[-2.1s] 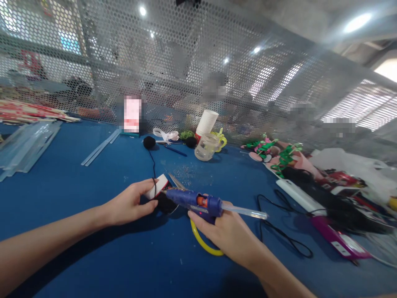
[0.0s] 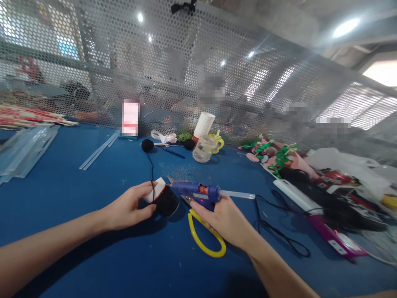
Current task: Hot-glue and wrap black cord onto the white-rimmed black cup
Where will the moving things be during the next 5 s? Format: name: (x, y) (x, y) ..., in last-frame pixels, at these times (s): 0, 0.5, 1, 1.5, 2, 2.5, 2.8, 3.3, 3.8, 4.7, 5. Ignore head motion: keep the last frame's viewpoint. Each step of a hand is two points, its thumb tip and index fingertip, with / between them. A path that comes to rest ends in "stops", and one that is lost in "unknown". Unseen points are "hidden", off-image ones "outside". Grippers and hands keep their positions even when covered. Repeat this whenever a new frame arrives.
blue hot glue gun: (198, 193) (198, 192) (206, 173) (201, 179) (207, 182) stops
white-rimmed black cup: (164, 198) (163, 198) (163, 199) (162, 201) (164, 210) (162, 207) (166, 212) (164, 207) (168, 211) (172, 209) (175, 203)
left hand: (155, 204)/(158, 208) (155, 204)/(159, 205) (153, 205)/(151, 209) (153, 215)/(159, 215) (154, 222)/(160, 221) (154, 217)/(161, 215) (153, 223)/(167, 217) (158, 210)/(161, 209) (160, 216)/(171, 208) (162, 218)/(169, 202) (164, 221)/(166, 184)
right hand: (194, 201)/(203, 218) (193, 201)/(196, 216) (201, 179)/(202, 184) (200, 177)/(201, 179) (156, 186)/(158, 194) (162, 181)/(162, 189) (156, 195)/(166, 201) (180, 177)/(179, 180) (179, 183)/(178, 187) (179, 185)/(179, 193) (185, 180)/(183, 189)

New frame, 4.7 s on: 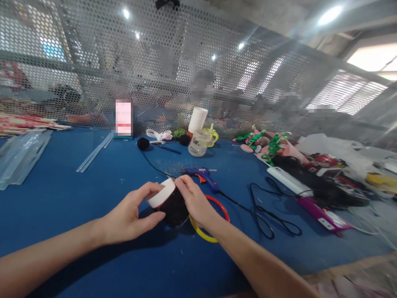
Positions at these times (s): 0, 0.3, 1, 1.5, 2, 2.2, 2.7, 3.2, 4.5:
white-rimmed black cup: (170, 203) (173, 197) (171, 199) (167, 202) (165, 201) (162, 204) (165, 205) (165, 205) (166, 197)
left hand: (161, 211)/(167, 196) (162, 213)/(162, 179) (147, 172)/(140, 185) (141, 166)/(136, 183) (169, 212)/(167, 205) (166, 213)/(164, 209) (166, 213)/(165, 208) (166, 213)/(164, 210) (161, 201)/(163, 203)
right hand: (176, 179)/(176, 187) (181, 174)/(180, 183) (180, 178)/(179, 183) (176, 183)/(176, 186) (172, 187)/(171, 191) (169, 190)/(169, 194) (174, 187)/(173, 192) (172, 186)/(171, 190) (207, 182)/(208, 181)

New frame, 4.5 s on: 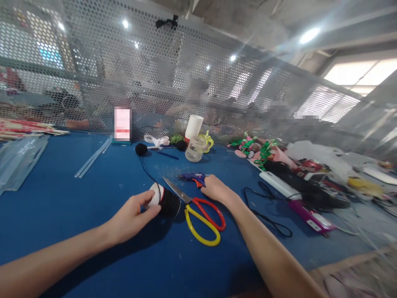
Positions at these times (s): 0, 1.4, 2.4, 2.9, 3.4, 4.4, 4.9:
blue hot glue gun: (197, 178) (194, 196) (193, 201) (196, 195) (196, 196) (197, 187) (198, 189)
left hand: (161, 205)/(163, 208) (158, 199)/(163, 202) (156, 200)/(163, 202) (156, 201)/(165, 200) stops
right hand: (204, 187)/(206, 186) (191, 202)/(188, 204) (191, 205)/(188, 207) (193, 203)/(190, 207) (194, 203)/(191, 206) (193, 197)/(205, 211) (193, 199)/(205, 212)

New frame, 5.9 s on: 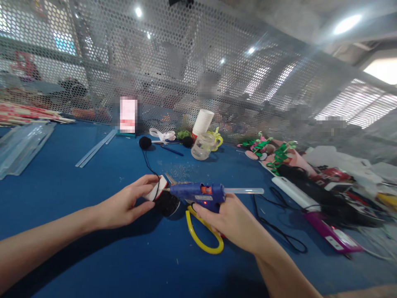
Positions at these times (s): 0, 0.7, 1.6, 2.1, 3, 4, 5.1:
blue hot glue gun: (201, 194) (199, 198) (200, 185) (197, 183) (204, 171) hidden hidden
white-rimmed black cup: (164, 197) (164, 197) (164, 196) (163, 194) (165, 196) (165, 203) (174, 213)
ball of black cord: (145, 143) (145, 143) (145, 143) (145, 143) (145, 143) (141, 149) (145, 155)
left hand: (155, 201)/(164, 199) (154, 201)/(164, 201) (154, 200)/(164, 197) (154, 198)/(162, 192) (153, 201)/(159, 199) (157, 205)/(164, 201) (161, 216)/(169, 219)
right hand: (196, 205)/(203, 216) (194, 208)/(197, 218) (195, 196)/(201, 210) (193, 194)/(204, 211) (203, 173)/(206, 185) (185, 166)/(182, 171) (185, 174)/(188, 183)

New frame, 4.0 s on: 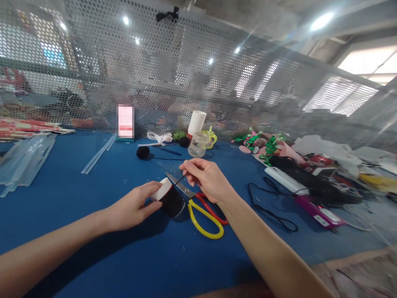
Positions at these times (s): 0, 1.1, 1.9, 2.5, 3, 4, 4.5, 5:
blue hot glue gun: hidden hidden (204, 174) (204, 174) (204, 174) (204, 174) (198, 170) (201, 162)
white-rimmed black cup: (169, 199) (178, 205) (179, 205) (168, 187) (167, 195) (171, 206) (165, 194) (165, 191)
left hand: (162, 201)/(168, 197) (166, 209)/(174, 211) (165, 211)/(174, 210) (165, 200)/(168, 189) (166, 203)/(167, 203) (169, 214)/(167, 216) (165, 202)/(162, 206) (163, 200)/(161, 201)
right hand: (184, 163)/(181, 169) (184, 171)/(188, 178) (176, 179)/(179, 188) (167, 203)/(167, 177) (178, 183)/(175, 184) (176, 181)/(162, 179) (198, 171)/(197, 168) (204, 172)/(205, 165)

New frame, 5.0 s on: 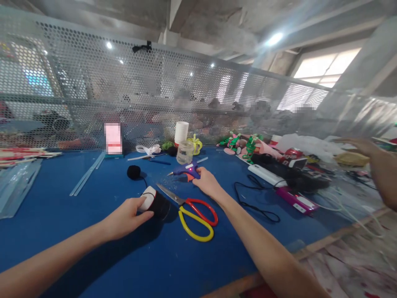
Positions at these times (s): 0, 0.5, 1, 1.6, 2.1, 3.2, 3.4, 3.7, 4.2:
blue hot glue gun: (189, 171) (182, 185) (180, 198) (181, 203) stops
white-rimmed black cup: (156, 204) (153, 206) (151, 208) (151, 209) (152, 209) stops
left hand: (154, 212)/(153, 214) (151, 214)/(152, 217) (152, 216)/(154, 219) (151, 217)/(152, 220) (151, 217)/(151, 220) (150, 220)/(151, 223) (150, 221)/(149, 225) (151, 221)/(149, 225) (149, 222)/(146, 230)
right hand: (193, 179)/(193, 172) (177, 199)/(177, 205) (176, 209)/(182, 219) (177, 211)/(179, 214) (177, 211)/(179, 214) (180, 210)/(179, 216) (180, 210)/(181, 217) stops

